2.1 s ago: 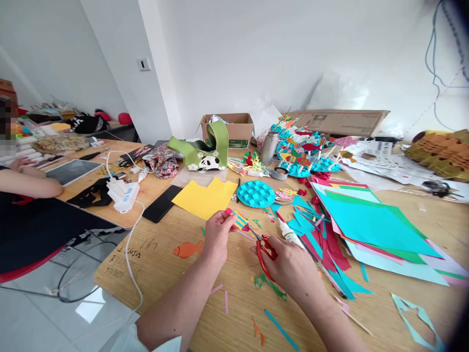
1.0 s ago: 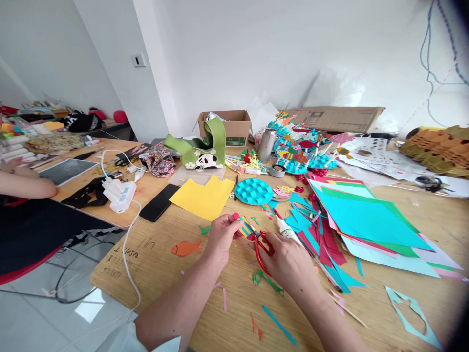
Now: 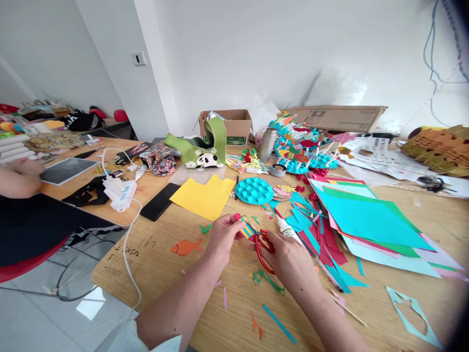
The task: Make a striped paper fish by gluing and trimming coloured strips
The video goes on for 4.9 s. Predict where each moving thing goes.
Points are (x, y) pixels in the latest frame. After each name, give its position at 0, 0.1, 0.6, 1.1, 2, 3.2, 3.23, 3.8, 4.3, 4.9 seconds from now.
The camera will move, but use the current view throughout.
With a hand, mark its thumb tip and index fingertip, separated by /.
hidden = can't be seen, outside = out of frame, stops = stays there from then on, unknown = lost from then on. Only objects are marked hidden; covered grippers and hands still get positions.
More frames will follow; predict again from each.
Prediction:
striped paper fish: (245, 228) (245, 228) (245, 228) (246, 228) (247, 230) (247, 231) (246, 231) (247, 233) (229, 214) (251, 227)
red-handled scissors: (261, 244) (261, 244) (261, 245) (262, 244) (261, 244) (261, 245) (261, 245) (262, 245) (252, 258) (249, 264)
left hand: (247, 222)/(243, 223) (247, 222)/(244, 223) (247, 222)/(246, 226) (247, 222)/(247, 226) (250, 224)/(248, 226) (249, 225)/(249, 228) (249, 225)/(249, 228) (252, 226)/(251, 229) (231, 207)/(227, 210) (252, 223)/(249, 224)
right hand: (257, 240)/(266, 246) (257, 240)/(266, 246) (259, 240)/(266, 247) (261, 238)/(268, 247) (260, 243)/(265, 245) (262, 243)/(268, 248) (262, 243)/(268, 249) (264, 241)/(269, 248) (255, 255)/(260, 258) (258, 232)/(257, 241)

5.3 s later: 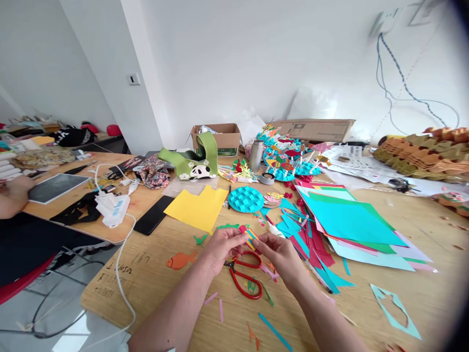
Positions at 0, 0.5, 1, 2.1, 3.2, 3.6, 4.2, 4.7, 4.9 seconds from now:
striped paper fish: (251, 238) (251, 233) (253, 254) (253, 235) (248, 241) stops
left hand: (250, 235)/(249, 239) (254, 239)/(253, 244) (250, 254)/(248, 255) (253, 237)/(251, 239) (250, 235)/(245, 241) stops
right hand: (251, 240)/(256, 250) (253, 240)/(254, 244) (253, 244)/(253, 243) (258, 238)/(262, 238) (253, 238)/(253, 245) stops

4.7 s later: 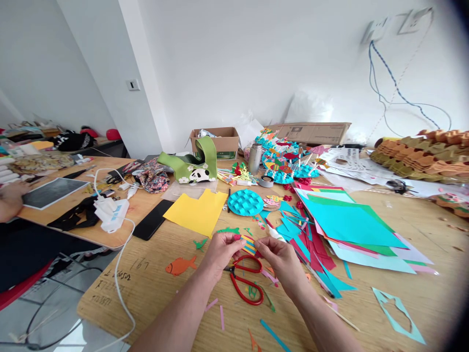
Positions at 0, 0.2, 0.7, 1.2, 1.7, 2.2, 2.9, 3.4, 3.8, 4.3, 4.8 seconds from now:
striped paper fish: (248, 245) (247, 244) (234, 234) (230, 231) (231, 233) (230, 232) (230, 234) (226, 232) (230, 234) (242, 244) (247, 255)
red-handled scissors: (243, 275) (243, 275) (240, 275) (248, 255) (252, 249) (251, 247) (250, 249) (251, 249) (253, 251) (270, 241) (269, 244)
left hand: (249, 240)/(249, 244) (248, 239)/(247, 242) (237, 228)/(233, 230) (230, 225)/(225, 227) (237, 227)/(232, 230) (235, 227)/(233, 232) (236, 229)/(233, 235) (231, 226)/(230, 229) (234, 230)/(234, 228) (250, 241)/(246, 245) (254, 253)/(250, 255)
right hand: (253, 241)/(254, 252) (251, 242)/(252, 251) (240, 272)/(243, 268) (249, 253)/(252, 257) (251, 247)/(250, 240) (252, 247)/(250, 241) (251, 248)/(249, 240) (251, 247)/(249, 241) (252, 246)/(248, 256) (252, 247)/(262, 242) (253, 248)/(261, 243)

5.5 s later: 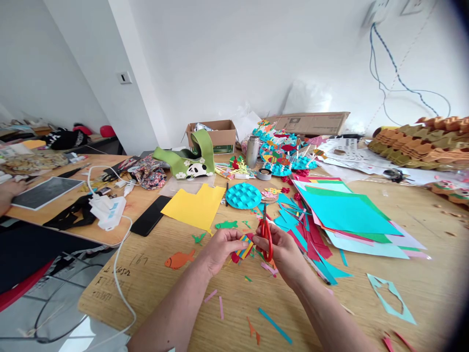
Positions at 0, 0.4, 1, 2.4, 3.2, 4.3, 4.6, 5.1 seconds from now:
striped paper fish: (244, 247) (243, 248) (243, 247) (248, 238) stops
left hand: (252, 244)/(247, 246) (252, 242)/(248, 245) (252, 241)/(249, 241) (245, 240)/(247, 245) stops

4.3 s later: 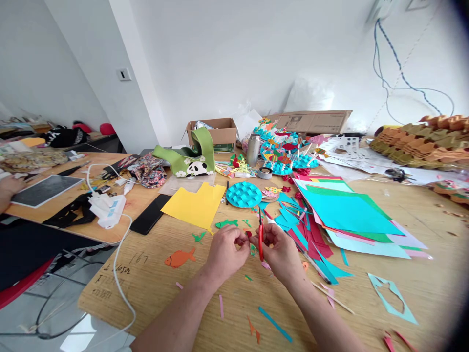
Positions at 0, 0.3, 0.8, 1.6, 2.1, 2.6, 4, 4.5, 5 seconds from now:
striped paper fish: (248, 238) (248, 238) (248, 238) (247, 238) (248, 237) (247, 239) (237, 237) (232, 231) (232, 230)
red-handled scissors: (261, 237) (261, 237) (263, 236) (261, 236) (261, 236) (258, 238) (263, 236) (249, 243) (249, 242)
left hand: (243, 241)/(246, 247) (243, 242)/(245, 247) (244, 241)/(246, 246) (243, 243)/(245, 248) (244, 241)/(248, 247) (242, 244)/(244, 249) (243, 231)/(238, 231) (236, 226)/(230, 220) (235, 226)/(229, 217)

